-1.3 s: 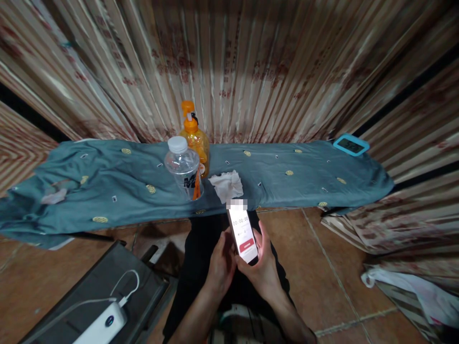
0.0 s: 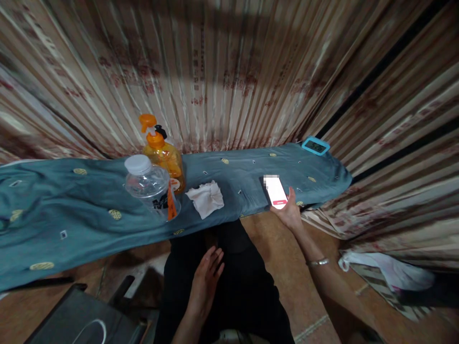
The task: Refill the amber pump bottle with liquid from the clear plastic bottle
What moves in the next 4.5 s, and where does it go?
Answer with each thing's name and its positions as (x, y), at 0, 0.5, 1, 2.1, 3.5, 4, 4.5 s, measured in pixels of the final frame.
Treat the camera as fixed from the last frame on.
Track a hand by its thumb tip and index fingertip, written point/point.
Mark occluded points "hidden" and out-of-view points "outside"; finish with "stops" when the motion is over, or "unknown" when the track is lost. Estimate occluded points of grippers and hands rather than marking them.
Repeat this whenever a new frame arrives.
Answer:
smartphone: (275, 191) (293, 174) (306, 168) stops
left hand: (210, 254)/(214, 248) (208, 253)/(213, 248) (210, 251)/(215, 246) (205, 248)/(221, 243) (150, 230)/(147, 223) stops
right hand: (272, 203)/(286, 188) (289, 180)/(299, 174) (300, 174)/(309, 171) (205, 246)/(202, 228) (239, 207)/(237, 200) (239, 207)/(236, 200) (216, 179)/(215, 170)

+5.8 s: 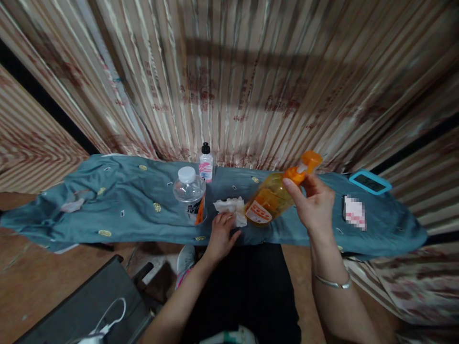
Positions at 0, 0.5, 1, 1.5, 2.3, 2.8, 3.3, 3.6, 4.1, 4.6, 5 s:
amber bottle: (271, 199) (292, 215) (275, 214) (248, 204) (224, 175) (219, 168) stops
orange pump head with tube: (303, 168) (336, 186) (314, 184) (270, 171) (231, 146) (225, 146) stops
left hand: (240, 232)/(239, 220) (260, 233)/(265, 220) (247, 234)/(243, 210) (244, 234)/(229, 206) (214, 239)/(199, 219) (200, 217)/(162, 197) (203, 202)/(174, 182) stops
right hand: (282, 181)/(286, 177) (311, 197)/(318, 191) (292, 197)/(295, 190) (256, 185)/(259, 179) (223, 156)/(229, 149) (199, 173)/(205, 158) (176, 180)/(185, 176) (177, 179)/(183, 175) (178, 181)/(181, 175) (178, 180)/(181, 178) (174, 179)/(184, 176)

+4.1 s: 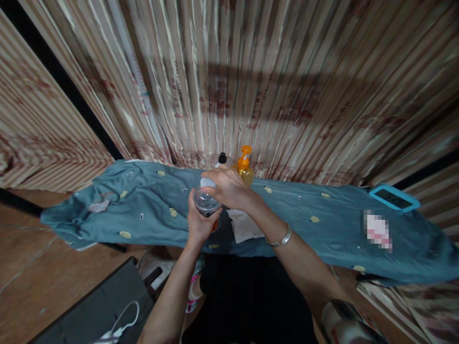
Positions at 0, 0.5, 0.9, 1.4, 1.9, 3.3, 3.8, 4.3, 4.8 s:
amber bottle: (244, 177) (244, 177) (244, 177) (244, 177) (244, 177) (239, 184) (250, 187) (259, 205) (261, 204)
orange pump head with tube: (245, 157) (245, 157) (245, 157) (245, 157) (245, 157) (244, 155) (263, 152) (267, 176) (268, 178)
white bottle cap: (207, 182) (206, 180) (204, 179) (205, 180) (211, 180) hidden hidden (314, 235) (314, 235)
left hand: (220, 207)/(193, 188) (220, 208)/(195, 188) (220, 208)/(195, 188) (220, 207)/(195, 189) (220, 207)/(194, 189) (222, 255)/(210, 237) (241, 245)/(228, 222) (267, 210)/(239, 177) (267, 207)/(256, 185)
right hand: (199, 188)/(201, 182) (199, 187)/(200, 185) (195, 186)/(204, 183) (197, 186)/(204, 183) (208, 186)/(201, 172) (236, 167)/(246, 153) (249, 161)/(254, 161) (255, 183)/(259, 183) (255, 186)/(256, 186)

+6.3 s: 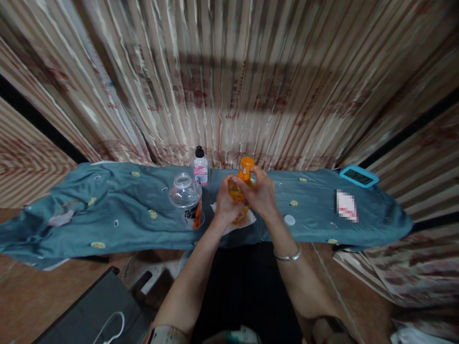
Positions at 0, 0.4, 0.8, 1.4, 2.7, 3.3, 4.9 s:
orange pump head with tube: (245, 169) (245, 169) (246, 169) (246, 168) (247, 168) (247, 169) (426, 156)
right hand: (235, 175)/(243, 174) (234, 175)/(247, 171) (235, 179)/(240, 168) (233, 177)/(244, 169) (237, 175)/(243, 173) (236, 176)/(240, 177) (358, 171)/(374, 167)

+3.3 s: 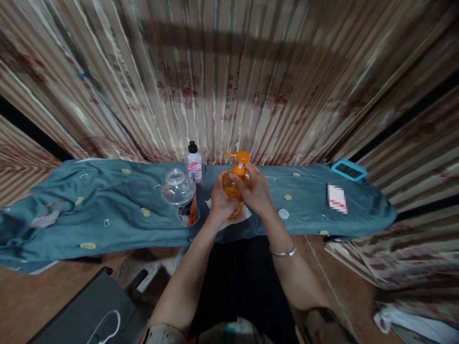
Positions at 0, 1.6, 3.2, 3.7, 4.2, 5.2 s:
orange pump head with tube: (241, 164) (411, 148) (292, 196) stops
clear plastic bottle: (181, 197) (181, 197) (181, 197) hidden hidden (272, 244)
left hand: (242, 194)/(228, 173) (244, 192)/(228, 172) (208, 237)/(198, 227) unknown
right hand: (230, 172)/(234, 173) (349, 165)/(363, 161) (252, 224)/(254, 217) (218, 248)/(217, 241) (214, 250)/(214, 244) (286, 266)/(262, 256)

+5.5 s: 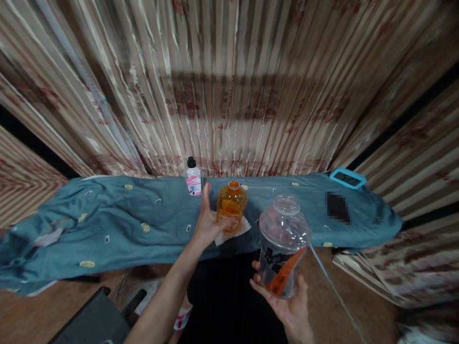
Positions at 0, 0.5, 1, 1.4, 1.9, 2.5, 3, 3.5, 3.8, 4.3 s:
clear plastic bottle: (282, 247) (279, 240) (274, 233) (273, 235) (278, 239) (282, 243) (282, 245) (280, 245) (281, 245) (286, 243)
left hand: (235, 217)/(209, 185) (244, 208)/(223, 179) (244, 206)/(231, 185) (241, 214)/(233, 189) (241, 217)/(233, 192) (241, 217)/(229, 193) (241, 215)/(229, 192) (240, 216)/(228, 192) (240, 215)/(228, 192) (245, 215)/(232, 192)
right hand: (296, 272)/(272, 261) (297, 267)/(279, 258) (295, 259)/(280, 250) (297, 261)/(283, 252) (303, 265)/(291, 256) (310, 275)/(302, 263) (308, 281)/(303, 265) (307, 280)/(296, 265) (309, 280)/(298, 265) (314, 277)/(309, 266)

